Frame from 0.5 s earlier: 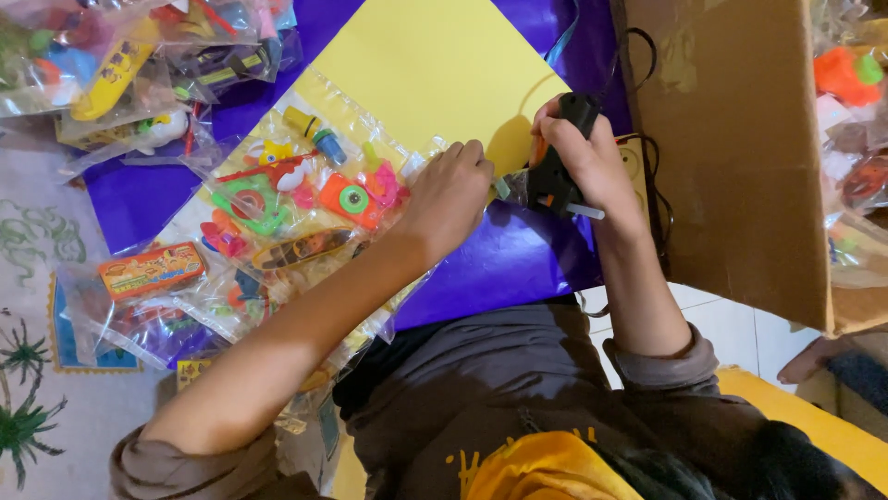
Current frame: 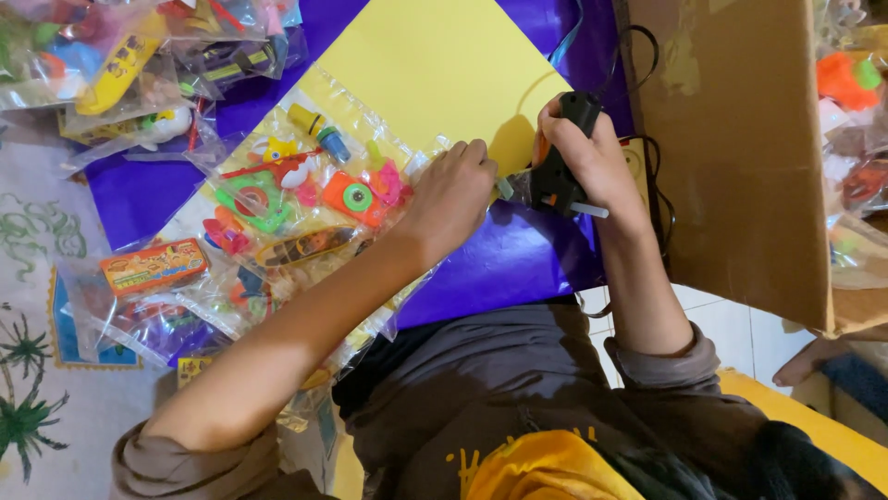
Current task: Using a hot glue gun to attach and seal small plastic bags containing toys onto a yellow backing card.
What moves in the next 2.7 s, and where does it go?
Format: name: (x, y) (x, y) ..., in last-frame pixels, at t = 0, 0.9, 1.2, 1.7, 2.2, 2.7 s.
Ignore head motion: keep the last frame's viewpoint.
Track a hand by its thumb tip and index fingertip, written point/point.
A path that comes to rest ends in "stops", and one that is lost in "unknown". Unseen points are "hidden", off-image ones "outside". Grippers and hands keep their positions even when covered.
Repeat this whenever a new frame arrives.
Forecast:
black hot glue gun: (555, 169) (560, 172) (562, 178) (544, 177) (608, 194) (619, 200)
left hand: (482, 184)/(479, 184) (488, 182)/(481, 181) (487, 183)/(482, 182) (485, 188)/(482, 183) (486, 198)/(486, 196) (510, 213)/(503, 194)
right hand: (539, 125)/(529, 133) (541, 131)/(535, 140) (546, 134)/(535, 139) (528, 145)/(521, 146) (606, 154)/(595, 152) (628, 160)/(612, 165)

